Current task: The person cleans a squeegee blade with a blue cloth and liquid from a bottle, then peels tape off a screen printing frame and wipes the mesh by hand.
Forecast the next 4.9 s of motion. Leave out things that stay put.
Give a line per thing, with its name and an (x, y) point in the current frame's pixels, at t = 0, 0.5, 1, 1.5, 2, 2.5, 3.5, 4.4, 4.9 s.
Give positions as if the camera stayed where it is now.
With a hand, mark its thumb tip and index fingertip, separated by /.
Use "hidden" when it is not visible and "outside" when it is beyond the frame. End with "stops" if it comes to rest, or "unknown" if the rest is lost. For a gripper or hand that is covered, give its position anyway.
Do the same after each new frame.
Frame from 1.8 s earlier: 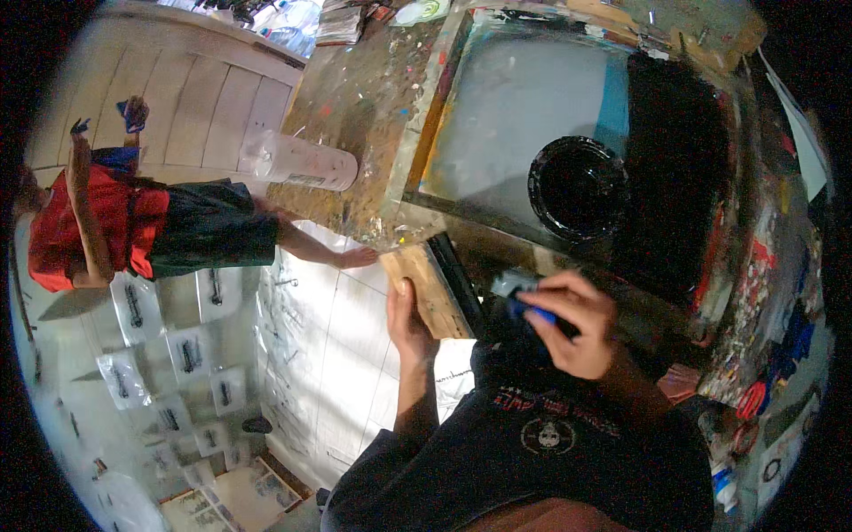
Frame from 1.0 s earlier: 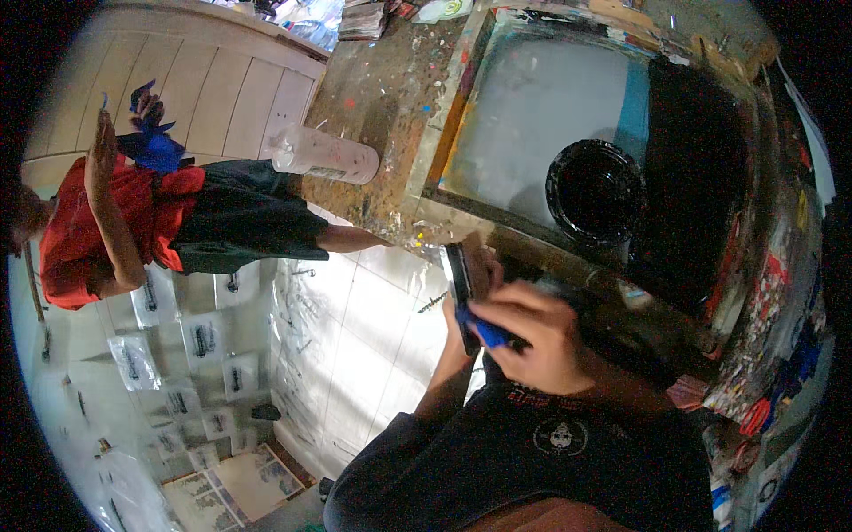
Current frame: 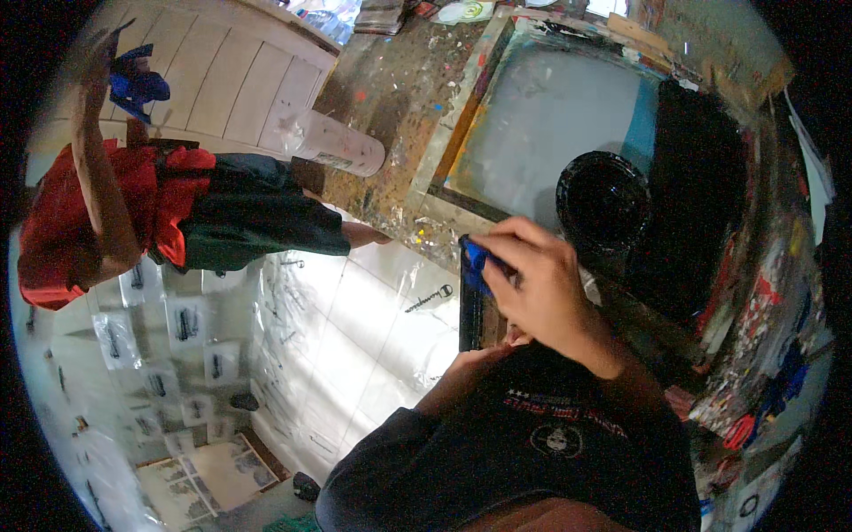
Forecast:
wooden squeegee with green blade: (482, 306) (478, 274) (481, 266) (484, 292) (476, 281) (480, 301) (486, 315) (471, 323) (461, 300)
ink-stained blue cloth: (477, 262) (466, 304) (461, 314) (485, 268) (465, 349) (472, 288) (539, 312) (456, 288) (438, 267)
left hand: (490, 275)/(511, 274) (488, 271)/(511, 277) (485, 274)/(508, 286) (471, 277)/(503, 290) (468, 277)/(488, 267) (459, 270)/(487, 274) (489, 286)/(497, 276) (473, 293)/(498, 282) (471, 288)/(497, 283)
right hand: (491, 262)/(479, 234) (480, 316)/(470, 286) (484, 315)/(463, 294) (490, 273)/(483, 250) (481, 344)/(452, 333) (494, 286)/(460, 264) (526, 310)/(519, 284) (460, 285)/(453, 258) (455, 291)/(461, 273)

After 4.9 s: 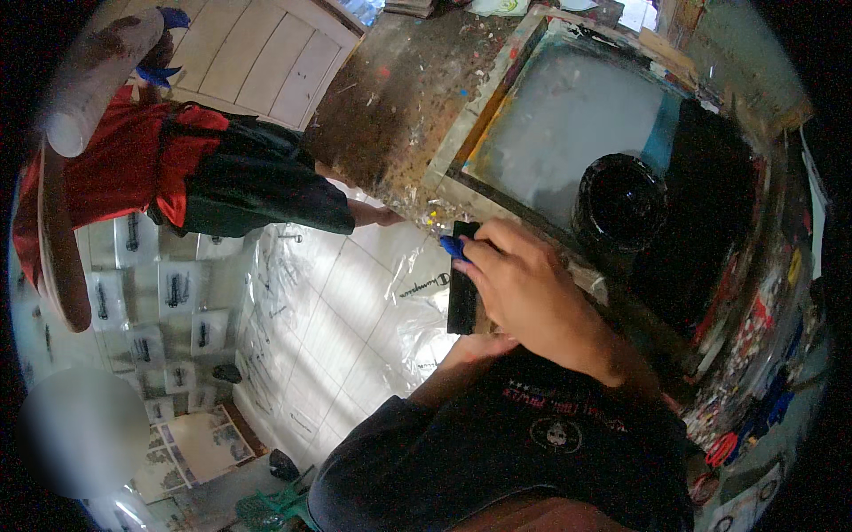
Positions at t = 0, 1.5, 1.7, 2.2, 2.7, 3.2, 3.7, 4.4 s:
wooden squeegee with green blade: (466, 286) (475, 256) (466, 261) (370, 282) (391, 321) (432, 325) (449, 315) (418, 300)
ink-stained blue cloth: (454, 247) (496, 281) (495, 263) (445, 321) (457, 242) hidden hidden hidden
blue cloth scrap: hidden hidden hidden hidden hidden hidden (467, 234) (433, 258)
left hand: (478, 274)/(504, 272) (439, 232)/(460, 232) (434, 235)/(446, 245) (339, 280)/(360, 284) (367, 321)/(385, 324) (410, 322)/(428, 328) (428, 311)/(445, 318) (395, 296)/(415, 299)
right hand: (468, 273)/(476, 256) (507, 301)/(492, 277) (507, 279)/(488, 252) (454, 330)/(443, 316) (465, 262)/(459, 250) (470, 250)/(469, 233) (465, 230)/(467, 223) (432, 231)/(429, 231)

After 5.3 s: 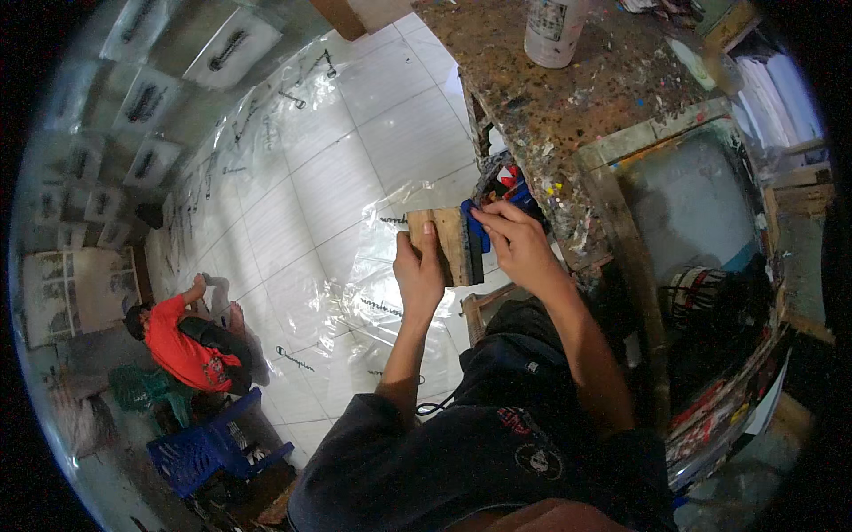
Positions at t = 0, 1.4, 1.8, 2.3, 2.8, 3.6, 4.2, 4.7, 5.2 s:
wooden squeegee with green blade: (446, 246) (421, 224) (434, 224) (464, 227) (487, 234) (458, 217) (447, 218) (430, 215) (441, 225)
blue cloth scrap: (475, 226) (525, 265) (547, 259) (576, 220) (528, 207) (506, 254) (506, 249) (513, 260) (487, 222)
left hand: (427, 223)/(426, 241) (393, 205)/(401, 228) (406, 203)/(411, 223) (438, 202)/(441, 219) (465, 209)/(456, 226) (435, 198)/(435, 208) (422, 205)/(426, 212) (401, 198)/(402, 210) (410, 206)/(417, 218)
right hand: (490, 231)/(476, 213) (541, 272)/(503, 245) (574, 273)/(545, 225) (579, 241)/(569, 209) (546, 207)/(539, 178) (512, 276)/(508, 245) (516, 272)/(502, 243) (541, 266)/(526, 242) (504, 240)/(495, 221)

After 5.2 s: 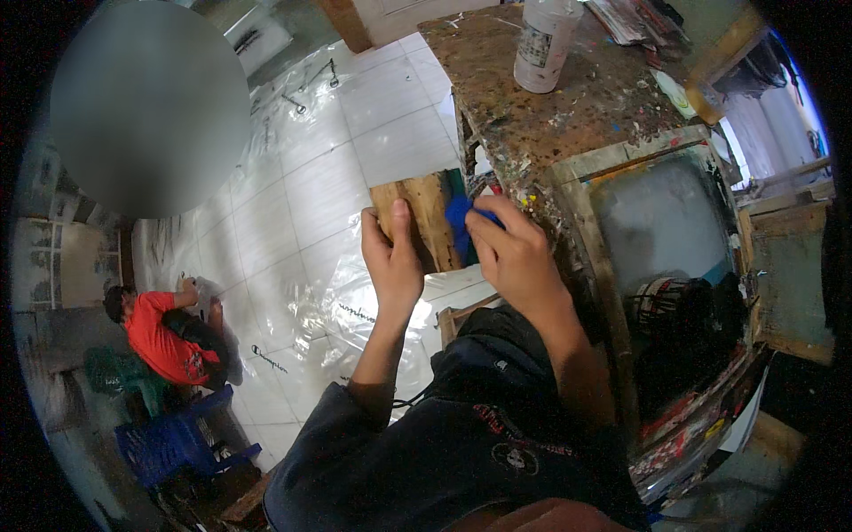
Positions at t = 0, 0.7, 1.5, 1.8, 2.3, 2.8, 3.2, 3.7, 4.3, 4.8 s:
wooden squeegee with green blade: (422, 222) (446, 239) (452, 243) (460, 260) (450, 267) (467, 248) (438, 262) (434, 244) (430, 268) (440, 264)
blue cloth scrap: (463, 221) (506, 213) (494, 243) (518, 233) (493, 269) (460, 290) (463, 226) (479, 282) (466, 221) (466, 230)
left hand: (396, 202)/(401, 215) (423, 213)/(427, 226) (425, 215)/(437, 224) (439, 224)/(466, 243) (458, 252)/(479, 250) (467, 247)/(493, 259) (452, 232)/(474, 241) (444, 235)/(469, 240) (444, 238)/(472, 242) (450, 236)/(475, 242)
right hand: (478, 238)/(471, 220) (508, 223)/(502, 202) (494, 260)/(492, 245) (505, 251)/(507, 234) (484, 266)/(485, 245) (457, 313)/(458, 289) (463, 248)/(465, 234) (481, 288)/(475, 271) (466, 249)/(470, 217) (475, 260)/(478, 231)

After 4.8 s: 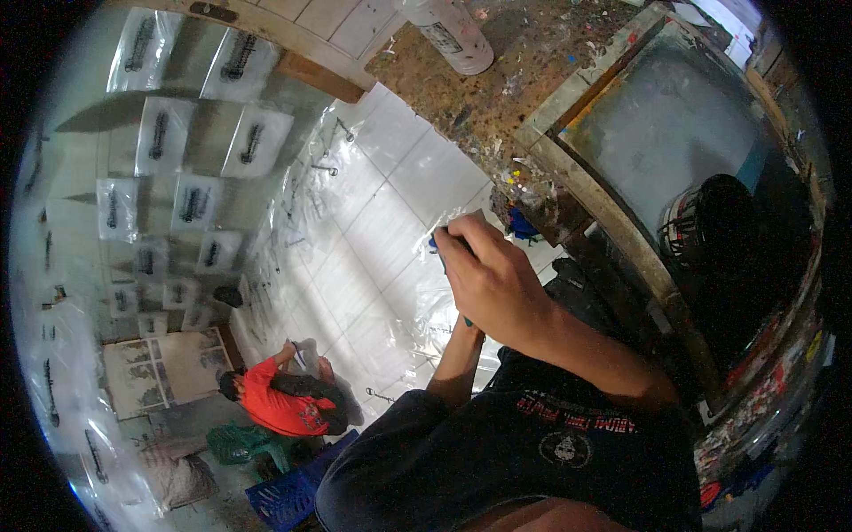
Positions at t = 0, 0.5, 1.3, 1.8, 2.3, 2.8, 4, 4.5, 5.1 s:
wooden squeegee with green blade: (459, 270) (463, 271) (452, 253) (465, 280) (482, 276) (485, 267) (479, 258) (450, 256) (412, 270)
blue cloth scrap: (437, 241) (454, 251) (470, 323) (448, 231) (495, 243) (507, 281) (522, 248) (483, 278) (483, 209)
left hand: (458, 243)/(484, 239) (452, 243)/(478, 236) (433, 229)/(470, 231) (441, 237)/(479, 234) (454, 241)/(490, 244) (453, 240)/(481, 238) (451, 233)/(455, 251) (420, 238)/(431, 251) (391, 260)/(402, 271)
right hand: (458, 262)/(447, 237) (463, 269)/(458, 241) (484, 332)/(472, 312) (459, 260)/(443, 235) (515, 245)/(500, 222) (508, 300)/(488, 284) (518, 250)/(515, 237) (493, 275)/(483, 262) (498, 248)/(487, 225)

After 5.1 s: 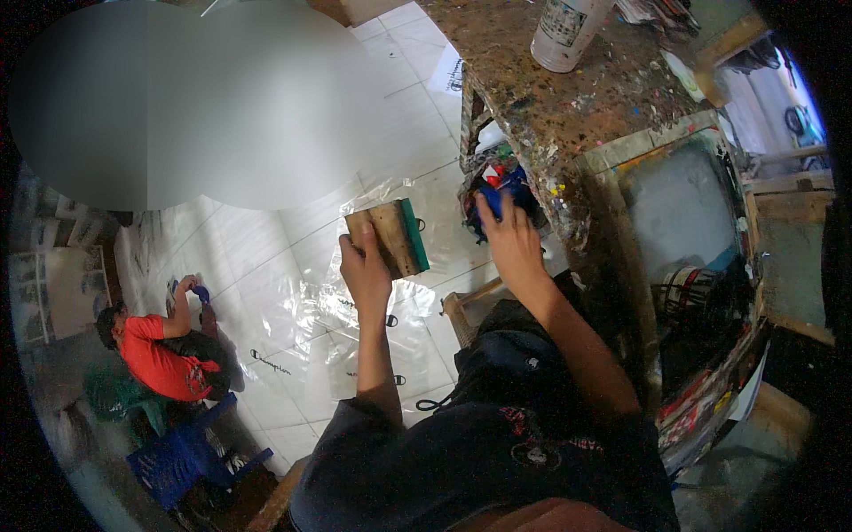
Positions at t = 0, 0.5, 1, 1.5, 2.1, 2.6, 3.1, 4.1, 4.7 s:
wooden squeegee with green blade: (389, 241) (459, 210) (616, 97) (602, 58) (601, 57) (593, 46) (599, 48) (576, 46) (582, 42)
black ink tub: (695, 298) (695, 298) (695, 298) (695, 298) (695, 298) (717, 258) (682, 49) (658, 42) (658, 42)
left hand: (369, 222)/(370, 238) (433, 189)/(438, 193) (604, 72)/(589, 80) (609, 36)/(579, 41) (597, 42)/(571, 42) (594, 34)/(565, 39) (598, 49)/(560, 35) (574, 52)/(552, 45) (587, 42)/(561, 37)
right hand: (493, 246)/(490, 218) (527, 318)/(529, 298) (632, 406)/(635, 394) (603, 469)/(588, 469) (659, 335)/(703, 308) (691, 291)/(720, 241) (663, 53)/(698, 51) unknown

